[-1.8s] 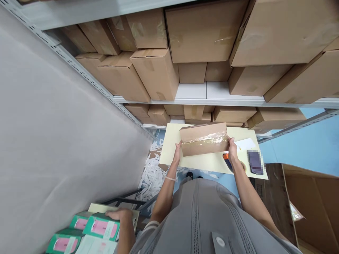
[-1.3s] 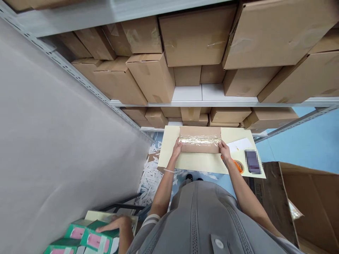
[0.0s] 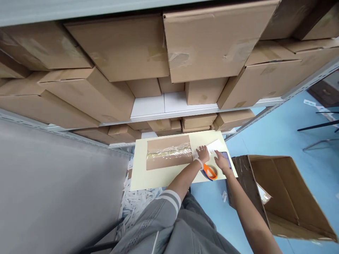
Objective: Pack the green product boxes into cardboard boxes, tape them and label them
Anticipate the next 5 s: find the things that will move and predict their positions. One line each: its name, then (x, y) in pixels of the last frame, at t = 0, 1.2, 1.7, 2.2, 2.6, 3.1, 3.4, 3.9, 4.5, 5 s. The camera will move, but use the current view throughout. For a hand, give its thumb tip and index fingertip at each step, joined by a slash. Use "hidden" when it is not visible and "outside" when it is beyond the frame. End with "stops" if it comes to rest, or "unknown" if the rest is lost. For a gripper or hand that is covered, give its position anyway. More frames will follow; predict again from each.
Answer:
white adhesive label: (213, 147) (209, 148) (209, 148) (204, 146) (176, 145) (161, 156) (165, 169) (162, 171) (160, 174) (156, 173)
left hand: (209, 157)/(207, 146) (202, 152)/(203, 153) unknown
right hand: (216, 158)/(214, 151) (211, 153)/(208, 146) (209, 150)/(208, 145) (207, 146)/(208, 143) (184, 166)/(182, 164) (159, 180)/(163, 175) (159, 184)/(161, 179) (153, 192)/(156, 187) (153, 195)/(154, 191) (163, 187)/(163, 186)

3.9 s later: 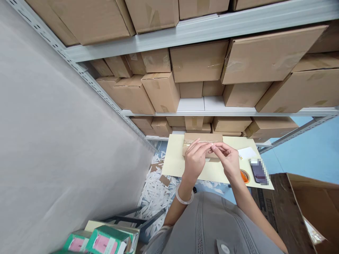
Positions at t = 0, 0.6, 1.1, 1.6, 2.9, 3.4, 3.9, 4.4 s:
white adhesive label: (210, 145) (208, 146) (205, 145) (192, 147) (112, 194) (123, 176) (176, 130) (214, 136)
white label backing paper: hidden hidden (215, 134) (215, 146) hidden hidden hidden hidden
left hand: (206, 148)/(215, 145) (209, 147)/(212, 149) (196, 141)/(197, 145) (178, 142)/(181, 145) (92, 205)/(102, 202) (105, 184)/(113, 181) (178, 139)/(180, 138) (205, 135)/(200, 131)
right hand: (212, 147)/(211, 148) (211, 149)/(210, 149) (217, 148)/(215, 149) (229, 144)/(228, 145) (140, 169)/(133, 169) (139, 163)/(130, 162) (182, 143)/(179, 137) (227, 135)/(227, 132)

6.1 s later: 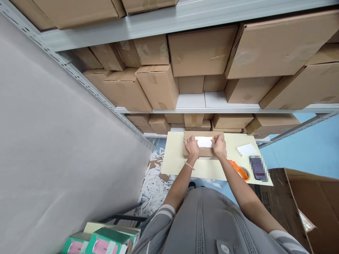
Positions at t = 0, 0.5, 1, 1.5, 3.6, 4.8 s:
taped brown cardboard box: (204, 144) (204, 144) (204, 144) (204, 144) (212, 140) (242, 146)
white adhesive label: (204, 142) (205, 142) (203, 141) (204, 141) (213, 134) (243, 138)
left hand: (196, 140)/(195, 140) (195, 139)/(190, 135) (204, 149)/(204, 141) (202, 146)/(199, 138) (179, 140)/(187, 138) unknown
right hand: (213, 140)/(214, 139) (217, 138)/(219, 136) (204, 148)/(203, 139) (205, 146)/(209, 138) (247, 155)/(236, 152) (299, 175)/(271, 171)

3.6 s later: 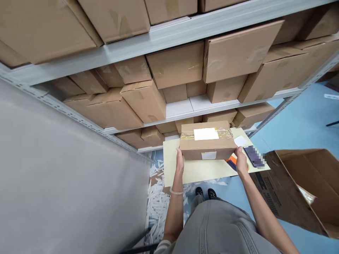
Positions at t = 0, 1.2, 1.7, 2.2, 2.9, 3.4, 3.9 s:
taped brown cardboard box: (207, 140) (234, 139) (199, 145) (197, 151) (199, 157) stops
white adhesive label: (206, 134) (232, 131) (196, 137) (196, 145) (198, 154) stops
right hand: (240, 147)/(230, 146) (285, 152)/(264, 155) (234, 145)/(224, 146) (224, 150)/(219, 151) (222, 162)/(218, 159) (222, 157)/(221, 154) (219, 161)/(218, 157)

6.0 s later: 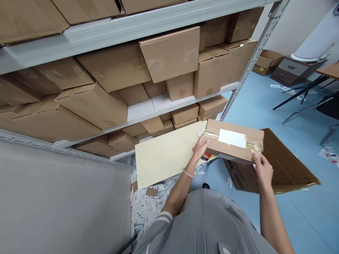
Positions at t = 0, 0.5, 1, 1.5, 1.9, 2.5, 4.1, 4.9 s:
taped brown cardboard box: (232, 142) (297, 149) hidden hidden hidden hidden hidden hidden
white adhesive label: (233, 138) (295, 144) hidden hidden hidden hidden hidden hidden
green product box: outside outside outside outside outside outside (97, 247) (160, 169)
left hand: (209, 140)/(206, 134) (262, 142)/(253, 130) (198, 161)/(198, 156) (132, 239)/(133, 232) outside outside outside (152, 172)/(154, 169)
right hand: (256, 156)/(255, 155) (328, 172)/outside (214, 154)/(215, 149) (155, 195)/(153, 188) (163, 233)/(161, 224) outside outside/(101, 231) (158, 163)/(158, 169)

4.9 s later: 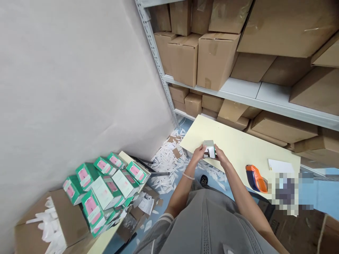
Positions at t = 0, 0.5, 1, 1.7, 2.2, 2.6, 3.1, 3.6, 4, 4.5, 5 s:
green product box: (209, 150) (212, 144) (214, 144) (214, 143) (213, 143) (211, 143) (212, 143) (211, 143) (212, 142) stops
pink bottle with silver lid: hidden hidden hidden hidden (213, 141) (213, 141) (213, 141) (213, 141) (212, 140) (221, 132) (237, 145)
left hand: (207, 146)/(207, 145) (213, 138)/(213, 139) (211, 140)/(208, 139) (209, 136)/(213, 137) (214, 147)/(214, 134) (213, 145)/(214, 135) (212, 145)/(212, 134) (211, 146)/(212, 134) (212, 146)/(212, 134) (215, 146)/(211, 133) (214, 146)/(214, 131)
right hand: (214, 144)/(208, 148) (214, 140)/(212, 144) (223, 140)/(217, 144) unknown

